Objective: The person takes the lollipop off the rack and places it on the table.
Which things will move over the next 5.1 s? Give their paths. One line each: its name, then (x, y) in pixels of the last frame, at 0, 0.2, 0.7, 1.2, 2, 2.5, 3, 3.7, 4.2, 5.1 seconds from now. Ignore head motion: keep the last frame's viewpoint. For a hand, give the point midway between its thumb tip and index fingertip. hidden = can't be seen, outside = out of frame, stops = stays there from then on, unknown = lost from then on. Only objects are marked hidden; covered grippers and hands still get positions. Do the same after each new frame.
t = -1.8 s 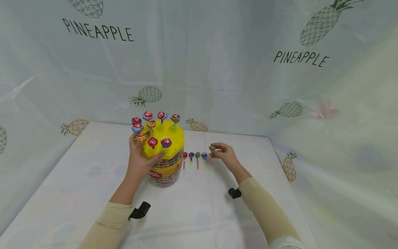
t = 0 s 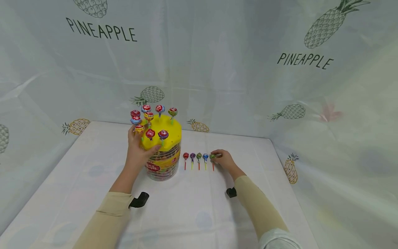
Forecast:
blue lollipop with yellow stick: (160, 111) (160, 111) (160, 111) (160, 111) (160, 111) (157, 113) (163, 101) (199, 119) (210, 135) (217, 152)
right hand: (212, 158) (213, 155) (210, 131) (187, 117) (158, 115) (156, 110) (164, 98) (197, 116) (208, 130) (216, 152)

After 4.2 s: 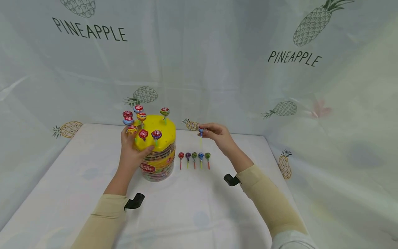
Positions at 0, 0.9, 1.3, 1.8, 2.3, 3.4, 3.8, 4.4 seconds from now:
blue lollipop with yellow stick: (201, 133) (211, 151) (214, 156) stops
right hand: (202, 129) (211, 151) (215, 155) stops

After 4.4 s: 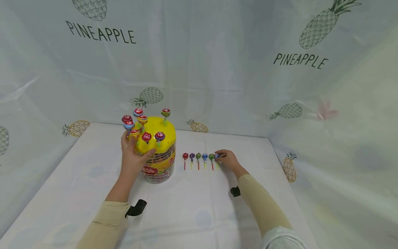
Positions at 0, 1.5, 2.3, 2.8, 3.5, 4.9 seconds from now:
purple lollipop with green stick: (160, 138) (160, 138) (160, 138) (162, 136) (165, 133) (215, 151)
left hand: (146, 138) (140, 149) (128, 137) (135, 134) stops
right hand: (217, 158) (203, 135) (159, 137) (150, 132) (161, 133) (214, 150)

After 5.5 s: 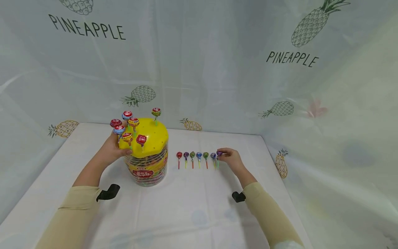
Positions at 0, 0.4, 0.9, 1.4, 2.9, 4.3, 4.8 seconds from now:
right hand: (219, 155) (223, 156) (222, 156) (221, 157) (216, 140) (156, 113) (155, 110)

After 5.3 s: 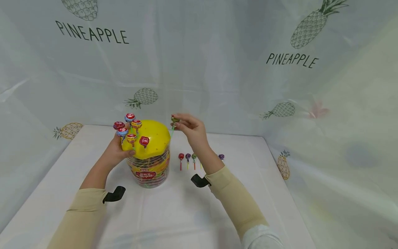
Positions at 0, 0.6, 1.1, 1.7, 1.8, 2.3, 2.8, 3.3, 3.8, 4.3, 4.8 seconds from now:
green lollipop with green stick: (175, 121) (183, 144) (184, 162) (182, 172) (182, 173) stops
left hand: (131, 134) (131, 134) (131, 135) (131, 134) (131, 134) (131, 134) (131, 135) (131, 138) (131, 143) (133, 143) (136, 143)
right hand: (174, 120) (183, 143) (182, 162) (180, 173) (180, 173) (179, 175) (178, 176) (178, 177) (178, 177) (181, 158) (171, 140)

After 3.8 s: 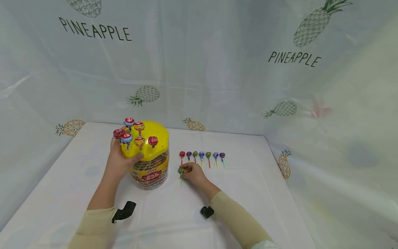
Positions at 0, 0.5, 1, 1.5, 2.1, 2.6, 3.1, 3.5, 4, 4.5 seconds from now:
lollipop tub with yellow rack lid: (148, 155) (149, 156) (150, 155) (149, 156) (149, 156) (149, 155) (151, 154) (153, 152) (155, 149) hidden
red lollipop with yellow stick: (153, 142) (153, 142) (153, 142) (164, 135) (175, 131) (186, 145) (192, 155) (194, 162) (191, 167) (189, 171)
left hand: (133, 140) (135, 140) (138, 140) (136, 142) (135, 142) (136, 141) (139, 139) (145, 137) (147, 134) unknown
right hand: (179, 174) (182, 156) (172, 137) (162, 136) (174, 132) (185, 145) (192, 154) (194, 161) (190, 169) (187, 171)

